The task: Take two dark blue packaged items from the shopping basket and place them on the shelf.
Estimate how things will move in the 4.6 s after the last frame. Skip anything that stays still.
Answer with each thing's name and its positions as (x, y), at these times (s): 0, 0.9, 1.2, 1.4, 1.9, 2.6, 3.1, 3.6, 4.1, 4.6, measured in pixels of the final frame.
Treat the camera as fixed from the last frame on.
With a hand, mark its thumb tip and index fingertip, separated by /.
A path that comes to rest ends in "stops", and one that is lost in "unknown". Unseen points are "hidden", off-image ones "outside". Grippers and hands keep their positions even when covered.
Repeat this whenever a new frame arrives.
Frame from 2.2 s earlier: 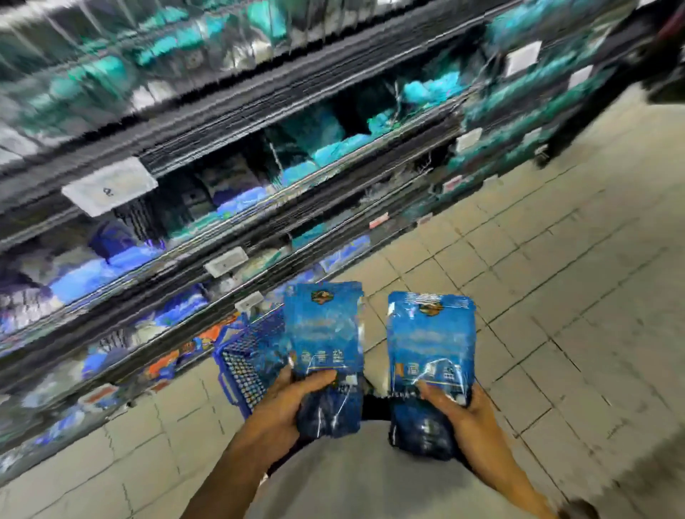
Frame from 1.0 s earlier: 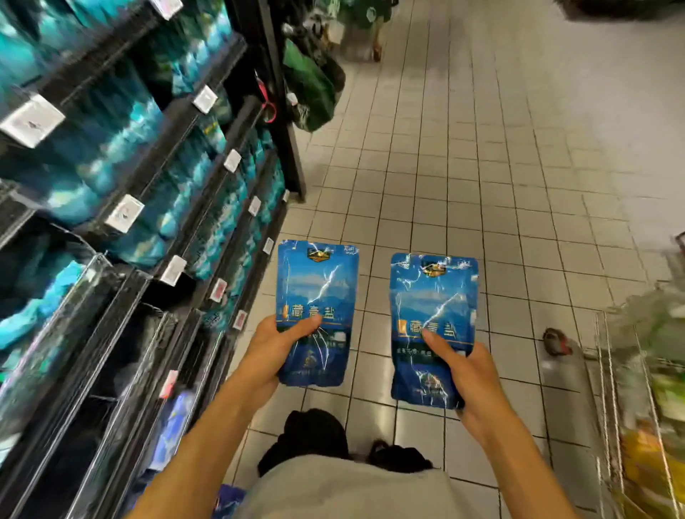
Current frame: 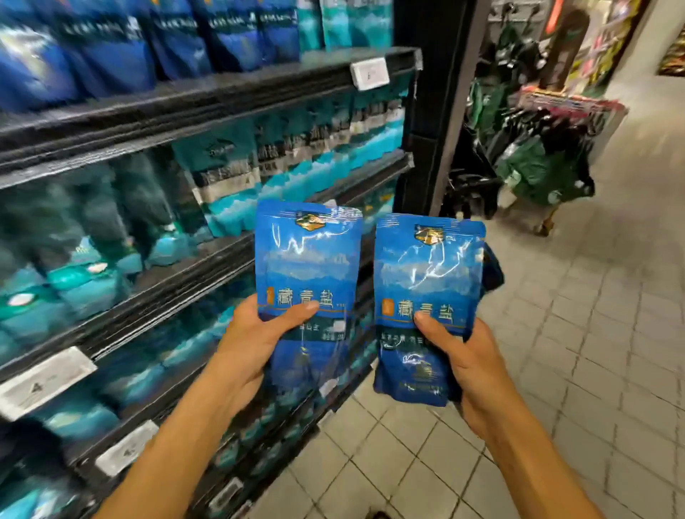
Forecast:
dark blue salt pouch: (307, 294) outside outside outside outside outside outside hidden hidden hidden
dark blue salt pouch: (426, 308) outside outside outside outside outside outside hidden hidden hidden
left hand: (312, 309)/(307, 289) outside outside outside outside outside (15, 361)/(49, 385) outside outside unknown
right hand: (419, 322)/(415, 305) outside (56, 24)/outside (81, 22)/outside (105, 27)/(98, 7) (99, 25)/(134, 46) (143, 282)/(156, 293) (248, 482)/(277, 492) outside outside

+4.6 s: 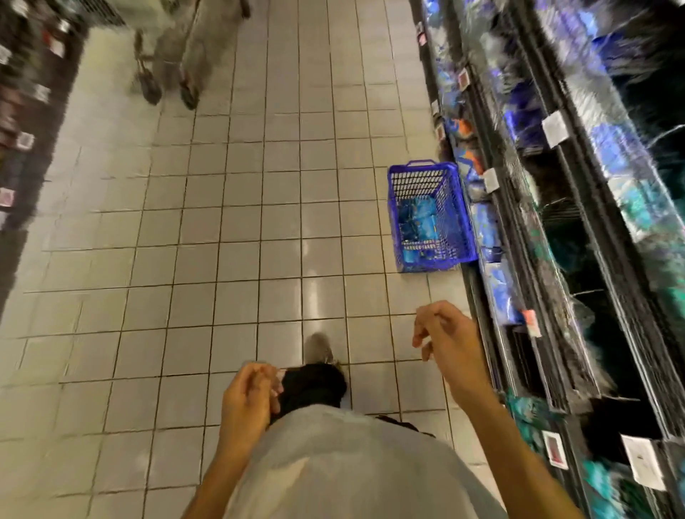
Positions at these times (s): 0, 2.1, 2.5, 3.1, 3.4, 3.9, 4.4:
dark blue salt pouch: hidden (420, 195) (421, 200) (416, 208) (419, 186) (446, 94) outside
dark blue salt pouch: hidden (424, 210) (422, 230) (417, 231) (418, 218) (441, 156) (474, 93)
right hand: (419, 312)/(416, 323) (416, 223)/(416, 221) (412, 222)/(418, 241) (408, 227)/(416, 238) (418, 218)/(420, 222) (431, 156)/(434, 165) (476, 91)/(483, 110)

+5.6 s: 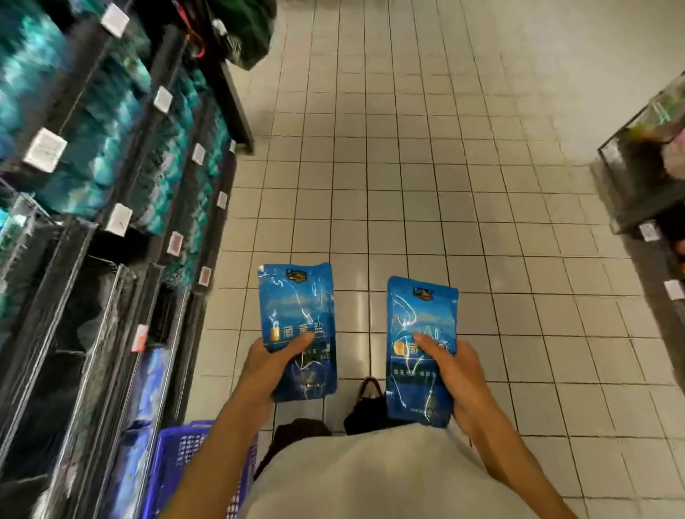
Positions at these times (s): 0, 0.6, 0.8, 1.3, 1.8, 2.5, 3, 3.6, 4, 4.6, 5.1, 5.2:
dark blue salt pouch: (299, 332) (288, 149) (272, 98) outside outside outside outside outside outside outside outside hidden
dark blue salt pouch: (421, 350) (389, 162) (366, 102) outside outside outside outside outside outside outside outside hidden
left hand: (314, 339)/(304, 327) (300, 171)/(294, 178) (283, 122)/(279, 132) (249, 16)/(243, 28) outside outside outside outside outside outside outside (78, 14)/(93, 7)
right hand: (413, 337)/(414, 335) (385, 170)/(389, 171) (365, 114)/(371, 119) (312, 4)/(315, 14) outside outside outside outside outside outside outside outside

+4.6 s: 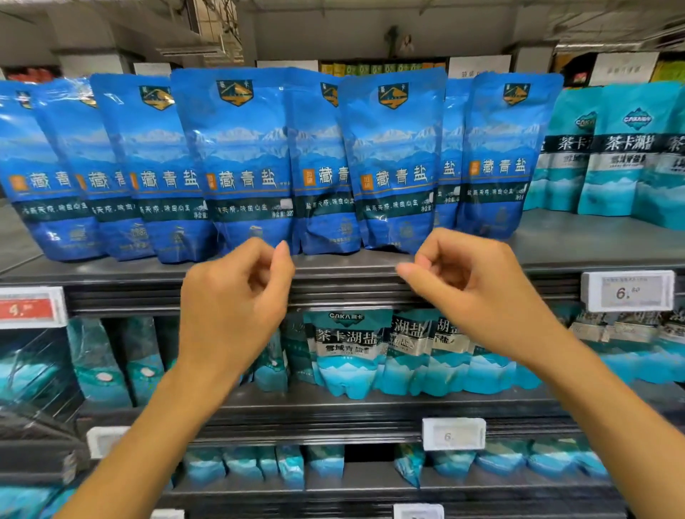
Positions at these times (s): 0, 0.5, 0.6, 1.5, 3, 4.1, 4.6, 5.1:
left hand: (283, 247)/(278, 281) outside outside outside unknown
right hand: (397, 266)/(424, 284) outside outside outside outside outside unknown

